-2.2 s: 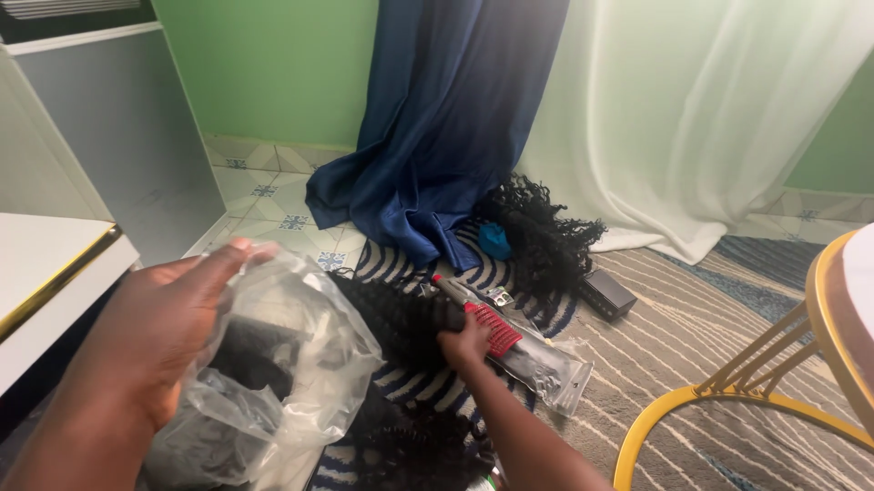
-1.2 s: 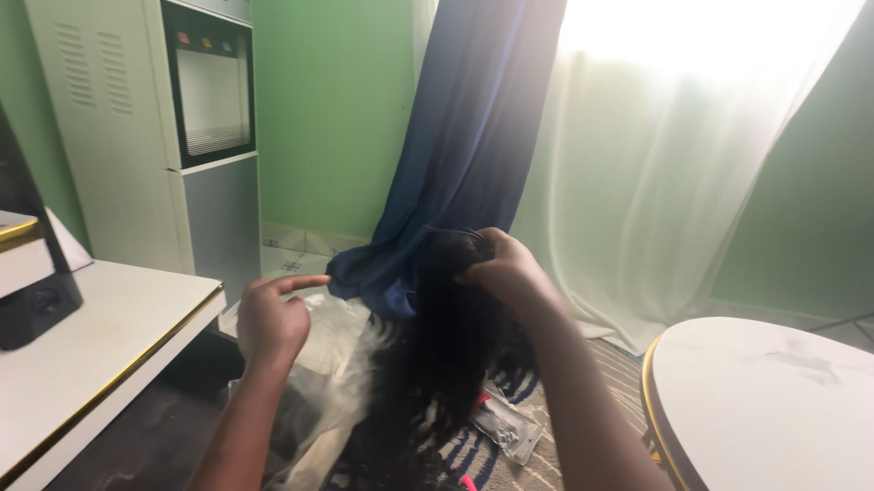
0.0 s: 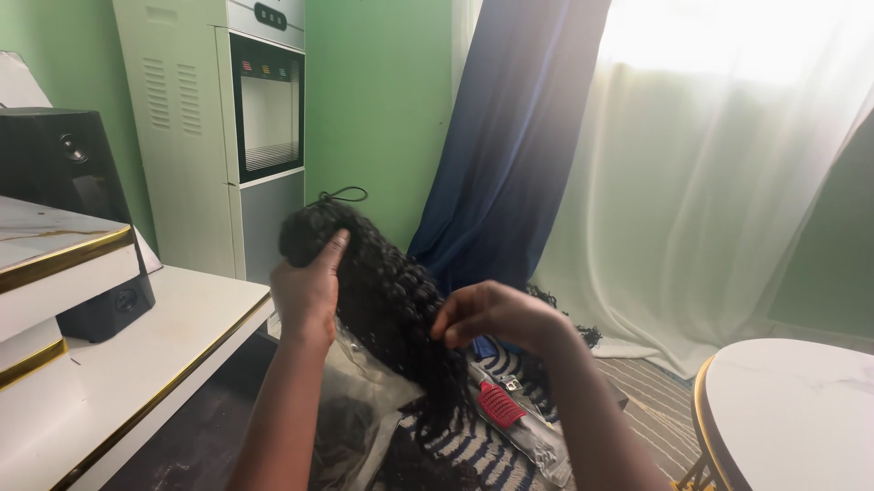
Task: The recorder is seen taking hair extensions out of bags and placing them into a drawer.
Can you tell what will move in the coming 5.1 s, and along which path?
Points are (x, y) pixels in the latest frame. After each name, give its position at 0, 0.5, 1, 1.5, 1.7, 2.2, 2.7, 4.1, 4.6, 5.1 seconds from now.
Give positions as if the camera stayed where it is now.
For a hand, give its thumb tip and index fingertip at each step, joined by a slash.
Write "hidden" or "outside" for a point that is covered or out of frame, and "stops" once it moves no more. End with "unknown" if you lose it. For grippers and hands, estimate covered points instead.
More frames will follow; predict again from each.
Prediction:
clear plastic bag: (355, 416) (347, 416) (343, 415) (344, 419) (342, 418) (340, 419) (338, 418) (372, 419) (356, 420) (371, 432)
long curly black drawstring ponytail: (380, 300) (363, 295) (361, 300) (352, 296) (349, 295) (346, 296) (347, 300) (440, 341) (389, 307) (432, 336)
left hand: (346, 234)/(328, 231) (317, 230)/(298, 228) (303, 230)/(287, 226) (296, 230)/(274, 226) (292, 231)/(269, 227) (291, 234)/(267, 229) (289, 235)/(266, 237) (422, 275)/(406, 268) (354, 253)/(345, 246) (410, 266)/(400, 255)
right hand: (450, 335)/(443, 330) (430, 338)/(439, 332) (539, 420)/(548, 417) (417, 354)/(425, 340) (430, 343)/(446, 342) (413, 346)/(422, 337) (501, 377)/(504, 386) (418, 301)/(440, 237) (473, 378)/(475, 371) (501, 304)/(514, 275)

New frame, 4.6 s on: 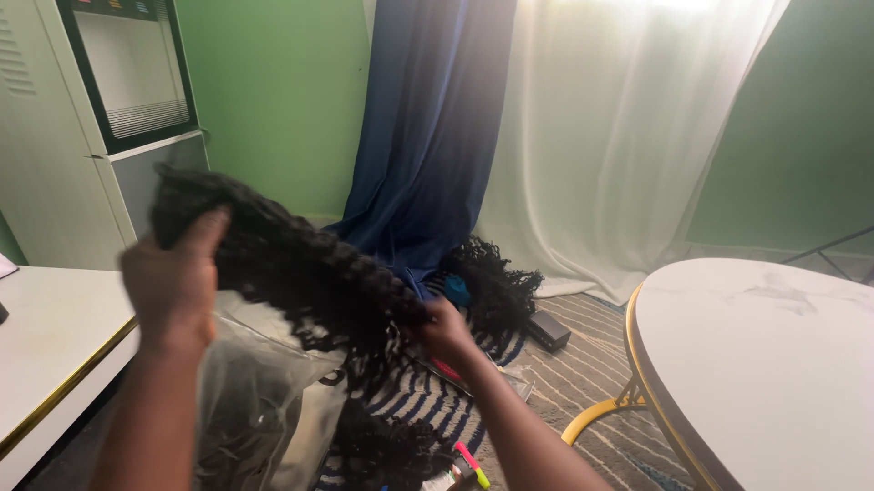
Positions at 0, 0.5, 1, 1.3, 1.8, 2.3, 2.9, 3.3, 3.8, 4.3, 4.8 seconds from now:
clear plastic bag: (259, 402) (274, 413) (264, 415) (281, 388) (268, 395) (266, 425) (265, 445) (220, 434) (251, 424) (293, 394) (253, 397)
long curly black drawstring ponytail: (294, 273) (336, 298) (340, 308) (407, 265) (416, 287) (363, 286) (354, 294) (294, 307) (313, 306) (452, 257) (346, 352)
left hand: (225, 215)/(215, 208) (296, 222)/(286, 212) (296, 228)/(297, 232) (299, 249)/(254, 231) (228, 290)/(274, 283) (269, 238)/(305, 251) (333, 295)/(336, 272) (283, 274)/(256, 251) (300, 259)/(294, 235) (294, 305)/(281, 287) (273, 224)/(278, 233)
right hand: (404, 332)/(406, 325) (417, 253)/(432, 220) (317, 308)/(318, 274) (424, 209)/(409, 208) (422, 222)/(409, 236) (386, 202)/(406, 196) (378, 196)/(362, 203) (426, 206)/(448, 201) (298, 296)/(307, 226) (439, 228)/(412, 230) (338, 293)/(319, 292)

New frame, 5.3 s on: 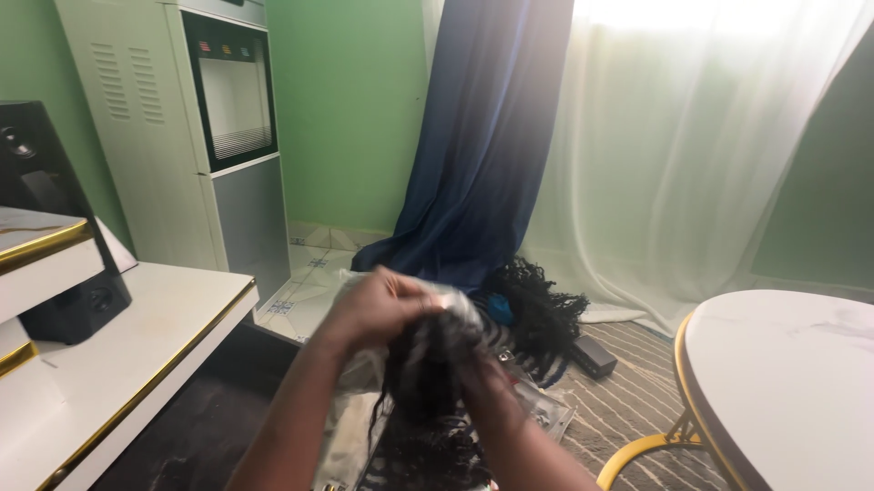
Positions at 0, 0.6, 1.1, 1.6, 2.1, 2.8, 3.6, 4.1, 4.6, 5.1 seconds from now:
clear plastic bag: (376, 361) (395, 386) (365, 374) (356, 380) (345, 393) (316, 397) (324, 386) (325, 384) (310, 370) (313, 389)
long curly black drawstring ponytail: (426, 371) (419, 383) (411, 369) (366, 369) (346, 389) (309, 397) (323, 386) (323, 389) (312, 351) (315, 381)
left hand: (439, 303)/(439, 300) (440, 316)/(446, 321) (453, 305)/(461, 311) (355, 250)/(360, 256) (350, 250)/(347, 258) (294, 254)/(281, 264) (330, 271)/(270, 247) (312, 291)/(318, 291) (255, 258)/(263, 262) (294, 285)/(270, 286)
right hand: (417, 348)/(399, 335) (411, 313)/(394, 312) (420, 293)/(388, 287) (352, 337)/(336, 327) (356, 345)/(354, 329) (311, 351)/(309, 331) (346, 337)/(365, 321) (354, 367)/(342, 325) (353, 349)/(336, 339) (367, 365)/(348, 332)

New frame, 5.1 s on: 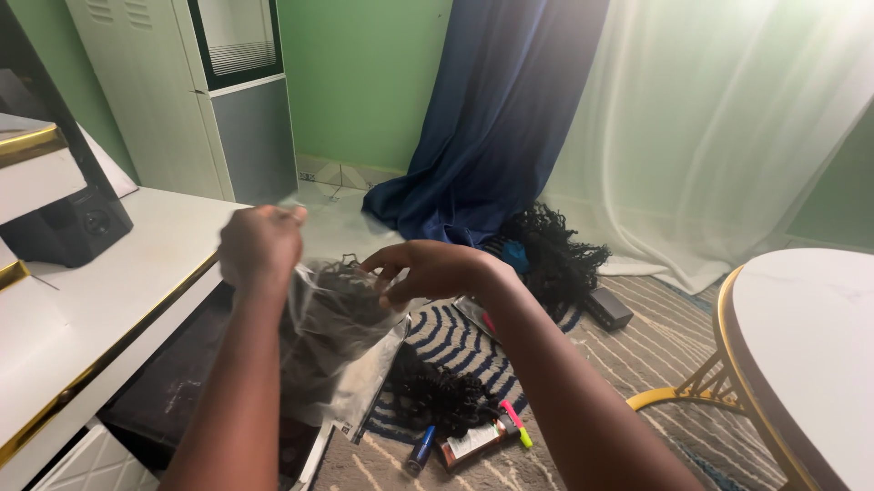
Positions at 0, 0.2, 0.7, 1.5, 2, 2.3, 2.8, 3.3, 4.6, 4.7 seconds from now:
clear plastic bag: (332, 321) (325, 312) (323, 360) (274, 347) stops
long curly black drawstring ponytail: (332, 314) (329, 298) (320, 356) (345, 355) (345, 355) hidden hidden hidden hidden hidden
curly dark hair bundles with gold ties: (444, 396) (444, 396) (444, 396) (497, 343) (525, 243) (521, 212) (516, 195) (542, 214) (466, 248) (471, 247)
left hand: (306, 217)/(280, 217) (271, 205)/(262, 213) (317, 287)/(288, 287) (439, 219)/(421, 215) (449, 231)/(423, 203) (473, 256)/(437, 180) (429, 252)/(443, 223) (487, 267)/(491, 273) (429, 232)/(435, 237) (429, 231)/(433, 233)
right hand: (384, 301)/(364, 268) (396, 270)/(382, 238) (482, 367)/(496, 377) (502, 324)/(499, 322) (531, 223)/(506, 211) (543, 202)/(524, 184) (541, 196)/(543, 192) (535, 200)/(538, 204) (484, 269)/(483, 255) (498, 262)/(490, 249)

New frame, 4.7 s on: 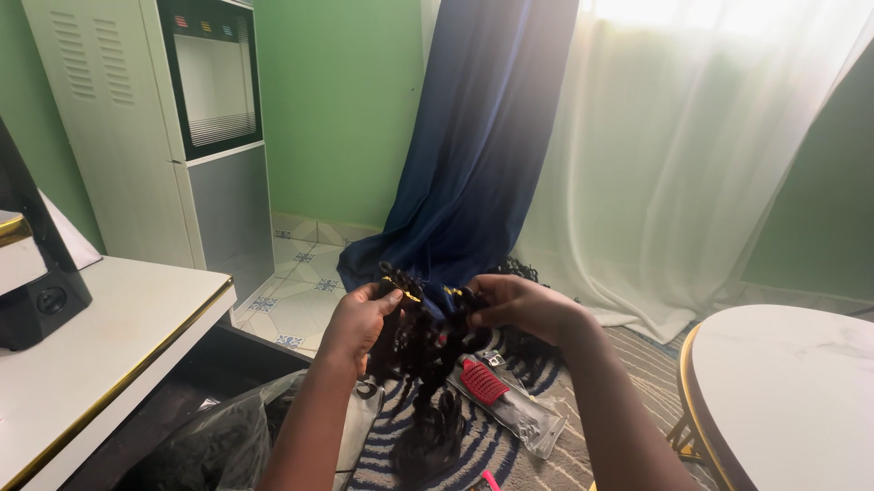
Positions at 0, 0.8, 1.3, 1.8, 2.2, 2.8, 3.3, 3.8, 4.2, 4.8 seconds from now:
clear plastic bag: (225, 439) (225, 439) (225, 439) (225, 439) (225, 439) (225, 439) (225, 439) (225, 439) (225, 439) (146, 477)
curly dark hair bundles with gold ties: (423, 334) (419, 346) (457, 291) (484, 279) (483, 337) (416, 318) (394, 346) (373, 343) (414, 339) hidden
left hand: (399, 292)/(403, 294) (422, 271)/(429, 278) (411, 329)/(407, 343) (387, 303)/(381, 306) (464, 332)/(421, 268) (420, 323)/(424, 325) (398, 360)/(397, 322) (367, 289)/(359, 264) (323, 380)/(273, 328) (294, 387)/(277, 369)
right hand: (466, 324)/(459, 310) (417, 295)/(423, 283) (491, 222)/(478, 216) (521, 219)/(515, 206) (464, 293)/(460, 267) (475, 280)/(463, 277) (387, 364)/(373, 284) (364, 324)/(356, 314) (403, 315)/(397, 318) (267, 402)/(252, 414)

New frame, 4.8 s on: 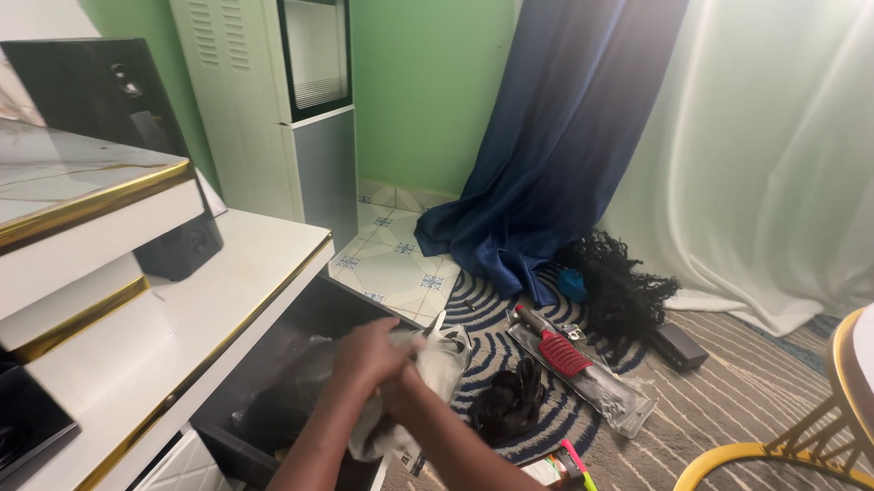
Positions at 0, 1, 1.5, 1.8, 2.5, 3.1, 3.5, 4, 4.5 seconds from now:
clear plastic bag: (314, 396) (311, 414) (307, 395) stops
smooth black hair bundle: (508, 404) (508, 404) (508, 404) (524, 392) (526, 326) (518, 266) (499, 261) (429, 287) (489, 261)
left hand: (410, 337)/(391, 320) (426, 332)/(398, 364) (540, 344)/(514, 345) (533, 361)/(512, 360) (493, 300)/(479, 317) (493, 247)/(487, 246) (463, 242)/(482, 235) (382, 237)/(388, 229) (435, 183)/(445, 188)
right hand: (372, 352)/(359, 361) (425, 404)/(412, 395) (512, 373)/(512, 369) (463, 429)/(472, 396) (544, 327)/(540, 309) (565, 277)/(550, 267) (487, 312)/(501, 233) (522, 369)/(510, 364) (537, 359)/(525, 321)

